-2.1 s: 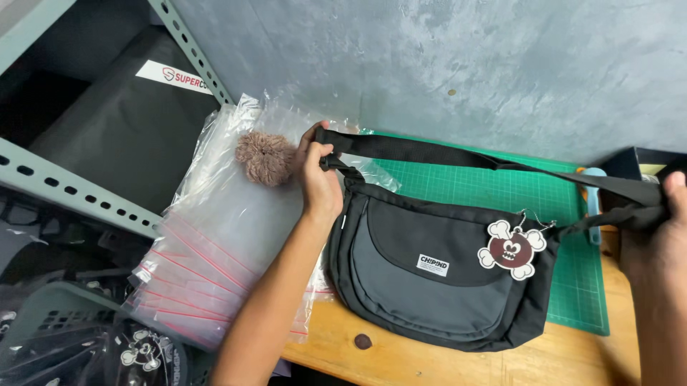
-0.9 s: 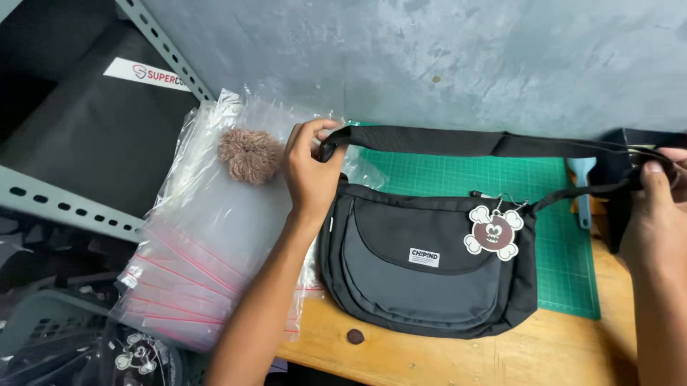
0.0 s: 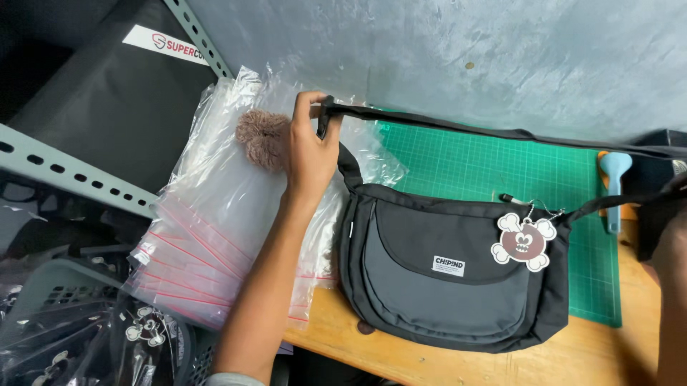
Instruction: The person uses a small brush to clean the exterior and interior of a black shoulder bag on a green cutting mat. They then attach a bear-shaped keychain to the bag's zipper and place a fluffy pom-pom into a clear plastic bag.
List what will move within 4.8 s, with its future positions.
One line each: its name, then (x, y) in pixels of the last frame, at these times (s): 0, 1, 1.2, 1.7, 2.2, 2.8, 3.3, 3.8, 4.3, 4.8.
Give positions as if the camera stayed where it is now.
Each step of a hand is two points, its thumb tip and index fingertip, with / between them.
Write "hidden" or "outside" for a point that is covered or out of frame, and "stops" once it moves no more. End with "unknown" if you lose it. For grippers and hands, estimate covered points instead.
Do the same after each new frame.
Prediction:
black and grey shoulder bag: (453, 268) (445, 274) (465, 296) (455, 295) (456, 300) (450, 303) (450, 305) (449, 303) (449, 305) (444, 306)
left hand: (336, 116)/(326, 107) (318, 102)/(324, 114) (337, 110)/(342, 120) (359, 125)/(356, 119) (382, 145)/(388, 132) (427, 187)/(426, 156) (423, 189)/(435, 160) (422, 196)/(448, 171) (431, 206)/(432, 190) (431, 209)/(430, 197)

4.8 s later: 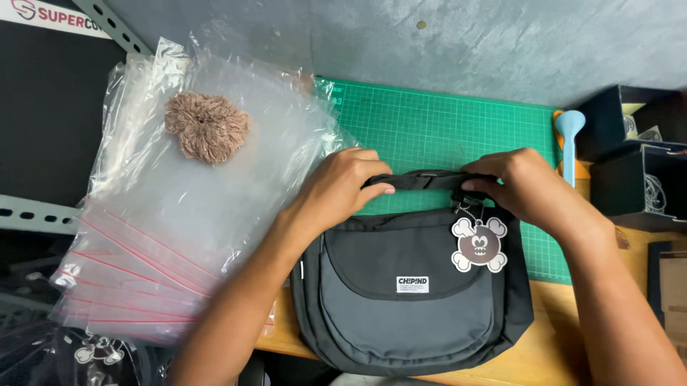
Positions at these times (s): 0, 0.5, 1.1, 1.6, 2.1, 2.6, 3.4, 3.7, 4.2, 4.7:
black and grey shoulder bag: (411, 288) (415, 290) (422, 291) (430, 296) (448, 310) (434, 309) (440, 271) (447, 245) (441, 245) (437, 236)
left hand: (392, 191)/(389, 178) (386, 198)/(388, 186) (399, 188)/(399, 182) (406, 235)/(399, 223) (443, 244)/(432, 237) (430, 232)/(419, 226) (410, 199)/(379, 209) (424, 180)/(385, 170) (427, 218)/(428, 168) (427, 204)/(427, 152)
right hand: (466, 187)/(466, 180) (477, 201)/(480, 179) (476, 206)/(482, 171) (456, 188)/(454, 179) (462, 243)/(454, 243) (450, 286)/(477, 288) (468, 207)/(474, 214) (484, 183)/(491, 193) (440, 221)/(455, 173) (440, 206)/(457, 163)

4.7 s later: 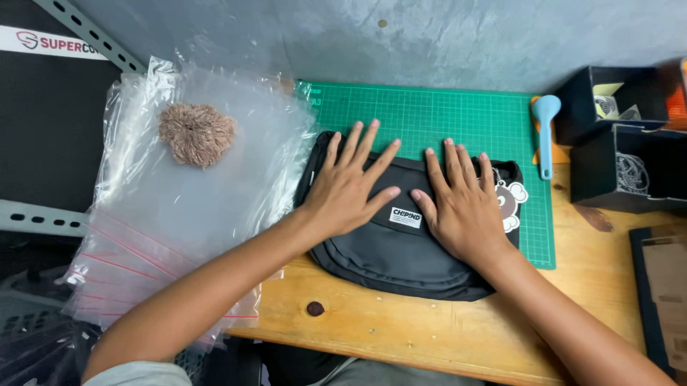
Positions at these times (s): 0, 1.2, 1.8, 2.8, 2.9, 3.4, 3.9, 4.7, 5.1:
black and grey shoulder bag: (408, 222) (421, 213) stops
fluffy brown pom-pom duster: (196, 134) (196, 134) (196, 134) (170, 226) (172, 231) (196, 132) (203, 148) (249, 122) (221, 249)
clear plastic zip bag: (196, 195) (196, 195) (196, 195) (196, 195) (196, 195) (208, 185) (205, 186) (213, 190) (221, 185)
left hand: (398, 191)/(395, 141) (326, 242)/(306, 202) (147, 270)/(116, 256) (215, 278)/(217, 264) (211, 279)/(209, 269) (224, 279)/(208, 263) (219, 279)/(212, 272) (212, 278)/(213, 273) (213, 279)/(212, 284)
right hand: (412, 193)/(428, 150) (419, 197)/(418, 159) (212, 172)/(190, 146) (155, 252)/(136, 230) (173, 264)/(161, 254) (198, 155)/(189, 153) (201, 171)/(189, 166) (238, 142)/(233, 134) (220, 278)/(213, 269)

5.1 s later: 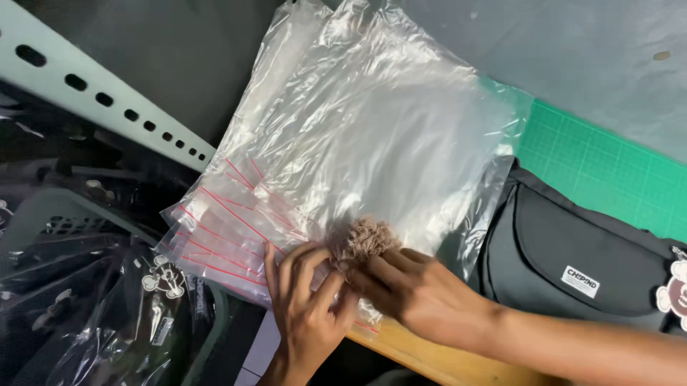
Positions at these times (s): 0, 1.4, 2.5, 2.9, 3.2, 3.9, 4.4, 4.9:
fluffy brown pom-pom duster: (367, 244) (493, 180) (561, 173) (558, 173) (564, 186) (568, 171) (341, 243) (360, 66)
clear plastic zip bag: (403, 177) (427, 196) (498, 231) (469, 127) (511, 198) (442, 222) (421, 203) (387, 188)
left hand: (351, 275)/(346, 280) (399, 298)/(377, 272) (467, 296)/(460, 294) (272, 239)/(279, 225) (306, 247)/(315, 241) (335, 280)/(287, 229) (362, 288)/(344, 264) (361, 295)/(340, 248)
right hand: (366, 280)/(355, 265) (491, 175)/(485, 146) (580, 164)/(574, 146) (577, 163)/(568, 147) (569, 163)/(564, 159) (599, 161)/(587, 140) (352, 264)/(330, 229) (361, 85)/(347, 69)

